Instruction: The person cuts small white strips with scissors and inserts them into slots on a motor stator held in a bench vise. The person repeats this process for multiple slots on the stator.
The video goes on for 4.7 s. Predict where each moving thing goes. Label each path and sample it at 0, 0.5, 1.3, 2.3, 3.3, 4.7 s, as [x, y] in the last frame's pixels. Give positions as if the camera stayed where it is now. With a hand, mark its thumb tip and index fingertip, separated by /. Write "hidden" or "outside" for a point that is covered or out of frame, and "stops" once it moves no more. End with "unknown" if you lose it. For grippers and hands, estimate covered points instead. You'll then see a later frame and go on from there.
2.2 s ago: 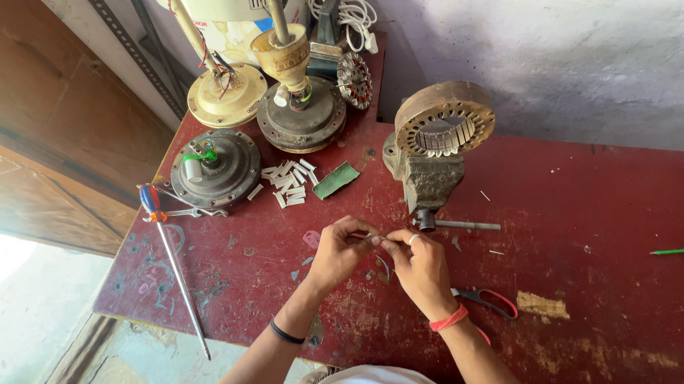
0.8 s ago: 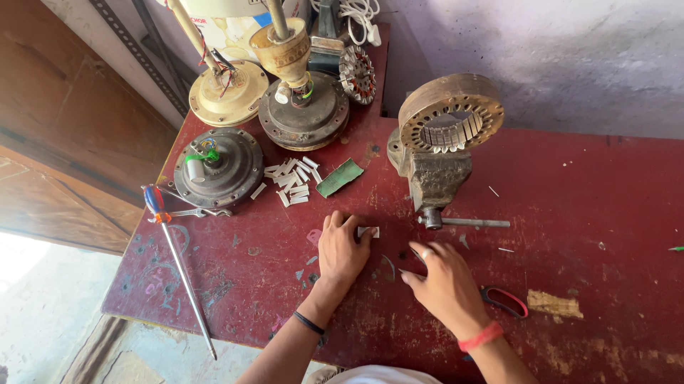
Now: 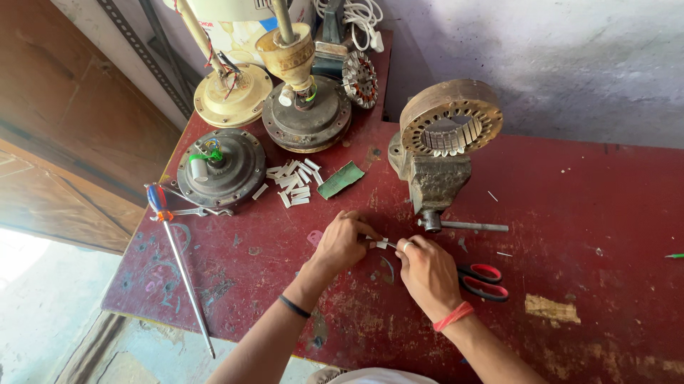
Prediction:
scissors with red and black handles: [457, 272] [453, 274] [476, 292] [485, 294] stops
small white paper strip: [379, 244] [380, 244] [377, 234] [397, 230] [424, 207] [432, 153]
left hand: [371, 247]/[379, 238] [390, 240]/[369, 228] [382, 224]/[379, 216] [391, 222]/[398, 221] [420, 196]/[423, 192] [389, 195]/[383, 196]
right hand: [407, 253]/[401, 251] [411, 265]/[399, 245] [427, 273]/[421, 263] [409, 237]/[409, 226] [426, 206]/[428, 196] [432, 156]/[437, 160]

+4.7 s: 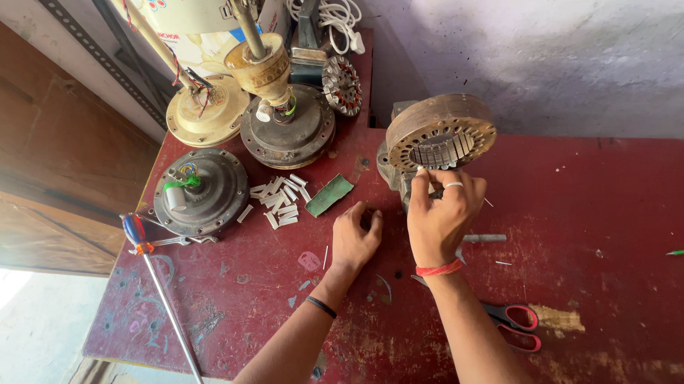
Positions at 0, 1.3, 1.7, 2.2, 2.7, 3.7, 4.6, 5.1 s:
left hand: [379, 212]/[373, 212] [378, 218]/[374, 216] [379, 217]/[374, 216] [422, 183]/[397, 130] [418, 178]/[394, 133] [421, 167]/[410, 136] [427, 169]/[415, 135] [428, 171]/[410, 132]
right hand: [422, 173]/[427, 177] [422, 188]/[429, 182] [421, 181]/[427, 175] [426, 185]/[475, 134] [426, 172]/[456, 143] [423, 169]/[461, 141] [441, 169]/[458, 127] [447, 172]/[454, 132]

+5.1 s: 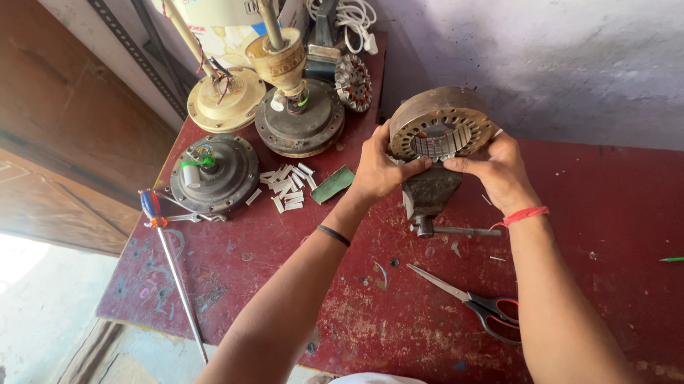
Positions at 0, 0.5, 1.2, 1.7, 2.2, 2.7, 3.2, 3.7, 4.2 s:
small white paper strip: hidden hidden hidden hidden [284, 219] [286, 209] [374, 253] stops
left hand: [430, 163]/[415, 127] [429, 166]/[417, 125] [419, 177]/[393, 123] [288, 212]/[282, 200] [284, 228]/[281, 225] [289, 219]/[282, 210] [366, 251]/[368, 247] [373, 254]/[366, 250] [380, 247]/[363, 238]
right hand: [448, 166]/[457, 129] [446, 164]/[457, 121] [452, 178]/[477, 149] [445, 298]/[449, 275] [431, 294]/[430, 286] [430, 295]/[430, 287] [399, 275]/[405, 250] [389, 277]/[388, 262] [389, 279]/[385, 263]

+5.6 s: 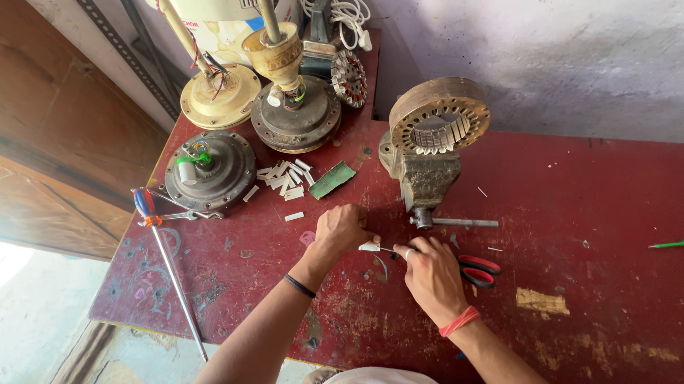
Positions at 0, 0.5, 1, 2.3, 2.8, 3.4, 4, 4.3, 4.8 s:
scissors with red and black handles: [447, 262] [447, 273] [445, 281] [449, 290] [453, 272] [451, 268] [454, 268] [451, 271] [457, 269]
small white paper strip: [370, 246] [371, 249] [372, 248] [372, 242] [374, 230] [378, 234] stops
left hand: [379, 242]/[359, 230] [378, 247]/[360, 224] [367, 248]/[350, 232] [381, 284]/[380, 248] [385, 275]/[377, 235] [386, 276]/[376, 238] [390, 268]/[378, 234] stops
right hand: [415, 261]/[403, 247] [416, 272]/[400, 247] [414, 274]/[399, 247] [409, 268]/[400, 250] [411, 258]/[402, 238] [409, 261]/[397, 236] [415, 256]/[403, 231] [413, 252]/[406, 233] [414, 255]/[409, 243]

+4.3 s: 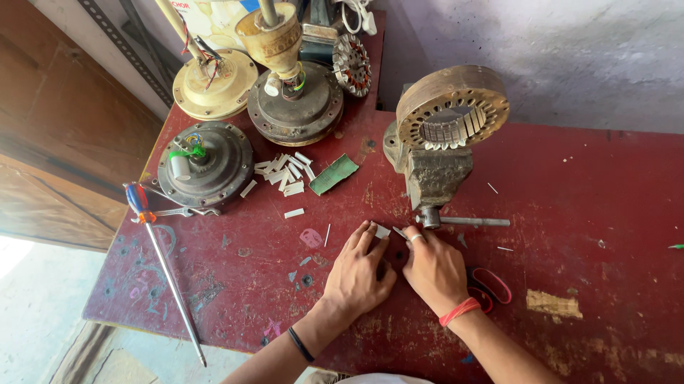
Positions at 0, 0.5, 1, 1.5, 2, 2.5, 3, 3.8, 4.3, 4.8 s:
left hand: [390, 271]/[383, 235] [387, 269]/[378, 234] [389, 268]/[381, 228] [384, 262]/[395, 228] [383, 260]/[394, 226] [385, 261]/[394, 230] [385, 260]/[394, 228] [385, 259]/[395, 229] [388, 259]/[396, 229] [385, 243]/[395, 227]
right hand: [416, 251]/[410, 231] [418, 254]/[412, 242] [417, 263]/[406, 240] [414, 260]/[406, 238] [408, 264]/[399, 246] [415, 254]/[407, 237] [413, 259]/[402, 239] [402, 258]/[397, 244] [401, 266]/[394, 249] [417, 263]/[410, 247]

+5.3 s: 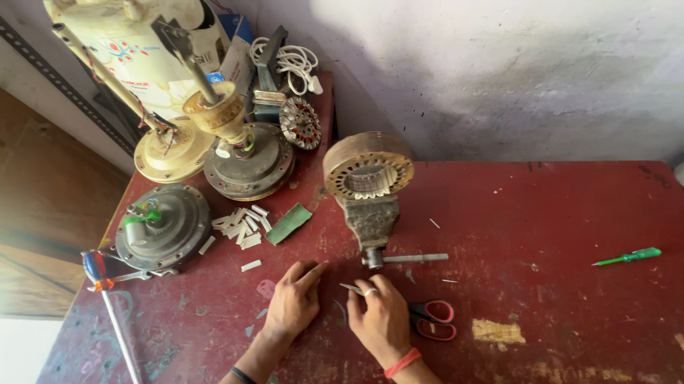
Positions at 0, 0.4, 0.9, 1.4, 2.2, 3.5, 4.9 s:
small white paper strip: [308, 274] [294, 276] [306, 279] [315, 290] [324, 292] [321, 291] [327, 288]
left hand: [316, 281]/[327, 260] [294, 278]/[303, 271] [308, 279]/[312, 264] [316, 285]/[323, 275] [323, 290]/[311, 278] [334, 284]/[316, 267] [328, 271]/[319, 262]
right hand: [354, 291]/[359, 284] [350, 293]/[355, 290] [347, 295]/[353, 290] [348, 294]/[354, 289] [356, 299]/[356, 299] [350, 304]/[340, 290] [355, 304]/[340, 288]

